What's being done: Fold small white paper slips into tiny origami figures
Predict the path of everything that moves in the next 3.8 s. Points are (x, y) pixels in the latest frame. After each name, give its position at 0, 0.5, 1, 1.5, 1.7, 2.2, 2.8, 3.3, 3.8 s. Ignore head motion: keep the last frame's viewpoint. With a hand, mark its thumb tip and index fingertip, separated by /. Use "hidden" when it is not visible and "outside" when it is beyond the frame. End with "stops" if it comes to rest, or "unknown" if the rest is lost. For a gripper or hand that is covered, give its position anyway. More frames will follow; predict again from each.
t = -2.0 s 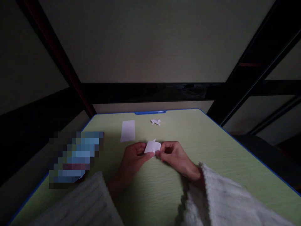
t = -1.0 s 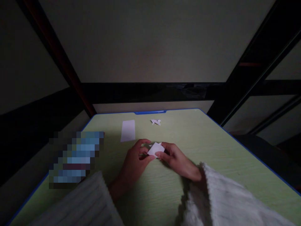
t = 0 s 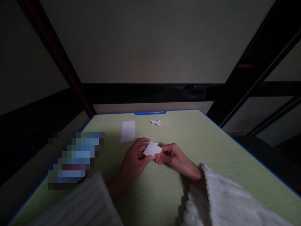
white origami figure: (152, 149) (156, 152) (155, 153) (156, 154) (156, 154) (157, 156) (157, 156) (158, 153) (158, 152)
left hand: (154, 156)/(149, 142) (156, 158)/(151, 144) (152, 153)/(149, 151) (152, 154)/(156, 156) (151, 154)/(156, 157) (152, 155)/(157, 159) (154, 151)/(155, 155) (155, 153)/(157, 157) (156, 153)/(157, 158)
right hand: (154, 155)/(158, 163) (155, 153)/(159, 150) (155, 151)/(160, 156) (159, 147)/(158, 153) (158, 147)/(158, 152) (157, 148)/(157, 152) (158, 148)/(159, 153) (153, 157)/(158, 153) (154, 158)/(159, 153)

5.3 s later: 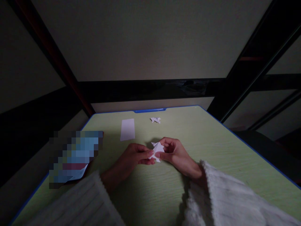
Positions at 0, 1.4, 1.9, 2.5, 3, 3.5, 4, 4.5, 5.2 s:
white origami figure: (157, 151) (158, 154) (158, 154) (159, 155) (158, 156) (158, 156) (158, 159) (159, 157) (157, 149)
right hand: (154, 156)/(159, 150) (157, 148)/(158, 155) (155, 147)/(160, 154) (158, 144)/(159, 154) (156, 146)/(158, 155) (156, 146)/(160, 150) (155, 150)/(159, 159) (156, 146)/(160, 155) (154, 148)/(160, 148)

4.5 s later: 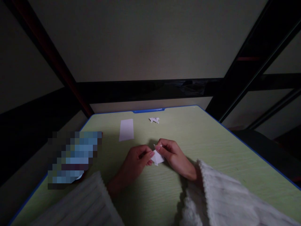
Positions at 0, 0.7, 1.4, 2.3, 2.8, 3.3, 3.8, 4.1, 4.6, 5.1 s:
white origami figure: (157, 157) (155, 149) (153, 156) (154, 150) (152, 151) (152, 152) (152, 153) (152, 152) stops
left hand: (154, 152)/(151, 161) (152, 150)/(149, 158) (150, 148)/(150, 152) (151, 146)/(151, 147) (148, 145)/(150, 148) (149, 144)/(150, 148) (150, 145)/(152, 149) (149, 146)/(151, 151) (148, 145)/(148, 152) (148, 146)/(148, 153)
right hand: (155, 146)/(158, 155) (152, 148)/(158, 148) (152, 150)/(157, 155) (153, 148)/(156, 146) (154, 148)/(151, 146) (157, 148)/(151, 151) (158, 149)/(150, 153) (157, 150)/(151, 155) (157, 157)/(151, 155) (156, 154)/(150, 153)

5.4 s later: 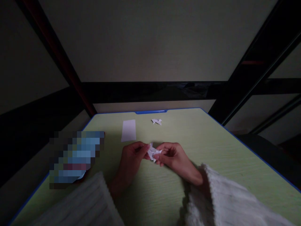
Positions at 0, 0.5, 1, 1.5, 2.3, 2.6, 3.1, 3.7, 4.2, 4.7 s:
left hand: (151, 146)/(151, 152) (154, 148)/(156, 150) (154, 149)/(154, 152) (155, 153)/(154, 154) (153, 148)/(152, 149) (153, 149)/(151, 148) (154, 150)/(154, 149) (156, 150)/(156, 153) (155, 152)/(154, 156) (156, 153)/(154, 158)
right hand: (152, 156)/(153, 155) (153, 155)/(158, 156) (155, 155)/(156, 157) (157, 151)/(156, 155) (155, 157)/(155, 155) (156, 157)/(155, 153) (155, 156)/(158, 152) (154, 158)/(157, 155) (155, 156)/(157, 156) (154, 155)/(156, 159)

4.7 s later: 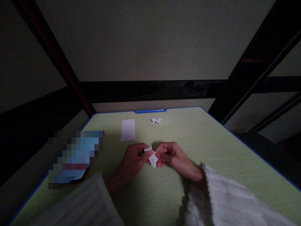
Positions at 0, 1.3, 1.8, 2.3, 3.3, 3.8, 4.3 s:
white origami figure: (152, 157) (152, 155) (154, 148) (152, 145) (156, 145) (161, 142) (163, 128)
left hand: (154, 153)/(153, 157) (155, 148)/(152, 155) (155, 150)/(154, 146) (153, 151)/(152, 160) (147, 142)/(147, 144) (147, 144)/(147, 147) (142, 143)/(143, 142)
right hand: (153, 154)/(155, 158) (152, 151)/(154, 158) (155, 148)/(159, 155) (155, 148)/(156, 153) (160, 147)/(162, 152) (162, 154)/(158, 154) (162, 152)/(157, 147)

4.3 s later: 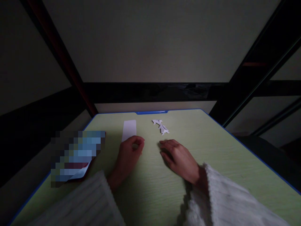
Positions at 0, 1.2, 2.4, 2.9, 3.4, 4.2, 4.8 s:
stack of white paper slips: (129, 131) (130, 131) (130, 130) (129, 131) (123, 133) (127, 135) (127, 134)
left hand: (143, 143)/(144, 142) (128, 143)/(138, 138) (133, 140)/(137, 137) (131, 142)/(134, 143) (139, 155)/(142, 158) (131, 140)/(133, 139) (134, 139)/(134, 142)
right hand: (163, 153)/(158, 148) (163, 155)/(156, 151) (163, 155)/(155, 152) (139, 140)/(137, 135) (125, 144)/(117, 150) (139, 134)/(140, 131) (136, 139)/(136, 134)

